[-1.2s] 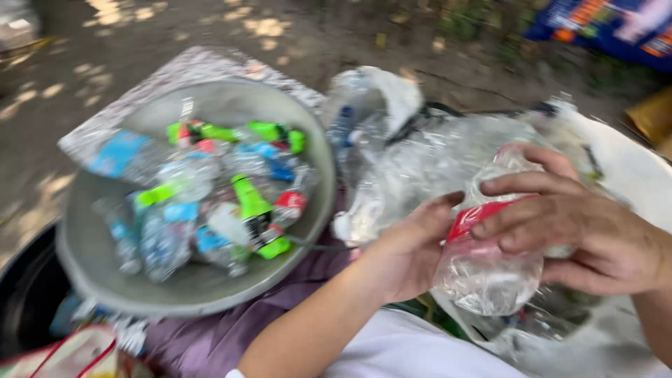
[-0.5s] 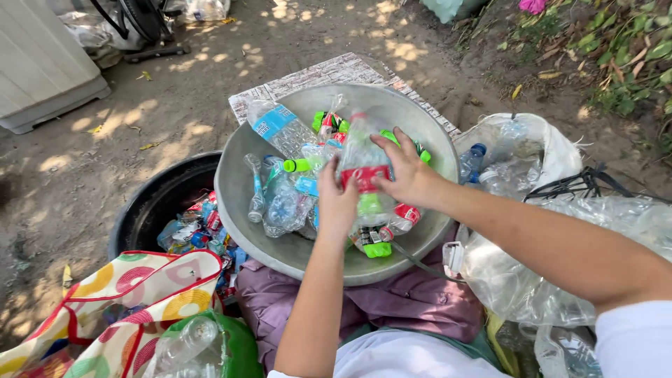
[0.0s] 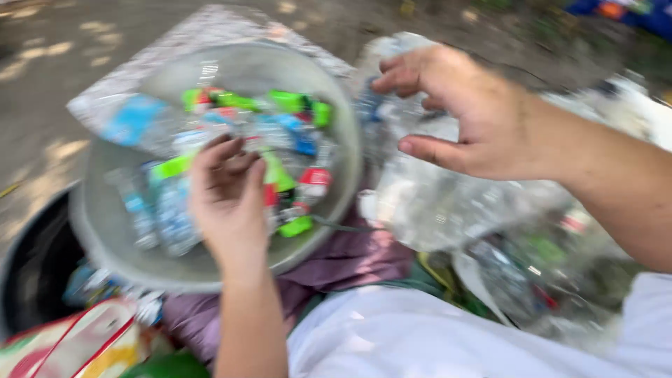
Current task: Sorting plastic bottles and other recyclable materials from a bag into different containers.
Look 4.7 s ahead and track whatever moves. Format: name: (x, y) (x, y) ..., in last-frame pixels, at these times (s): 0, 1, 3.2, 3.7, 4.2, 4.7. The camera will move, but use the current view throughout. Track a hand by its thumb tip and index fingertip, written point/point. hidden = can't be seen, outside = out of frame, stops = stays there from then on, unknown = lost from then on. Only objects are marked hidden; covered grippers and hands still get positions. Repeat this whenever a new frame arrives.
small clear bottle with green label: hidden (643, 296) hidden (312, 98) (233, 83) (233, 83)
large crumpled clear plastic jug: (462, 197) (462, 197) (462, 197) (462, 197) (462, 197) (452, 173)
left hand: (265, 170)/(231, 148) (590, 296)/(615, 285) (588, 293)/(616, 262) (272, 149)/(273, 132) (262, 176)/(233, 148) (410, 271)/(412, 213)
right hand: (415, 147)/(387, 88) outside/(667, 343) unknown

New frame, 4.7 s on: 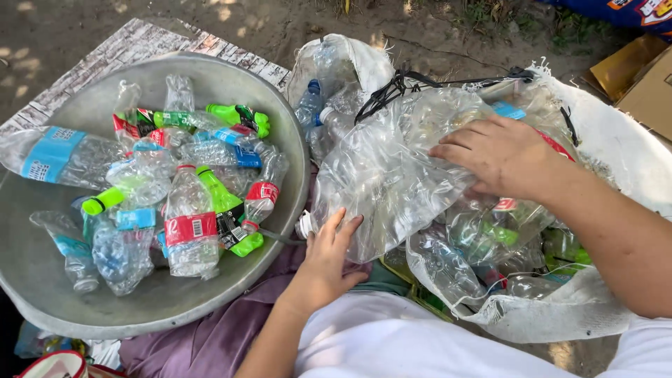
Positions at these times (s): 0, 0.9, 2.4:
large crumpled clear plastic jug: (399, 173) (516, 119) (543, 144)
left hand: (363, 279)/(357, 220) (460, 230)/(481, 191) (509, 259)/(514, 233)
right hand: (477, 193)/(434, 148) (524, 218)/(545, 169) (512, 275)/(528, 281)

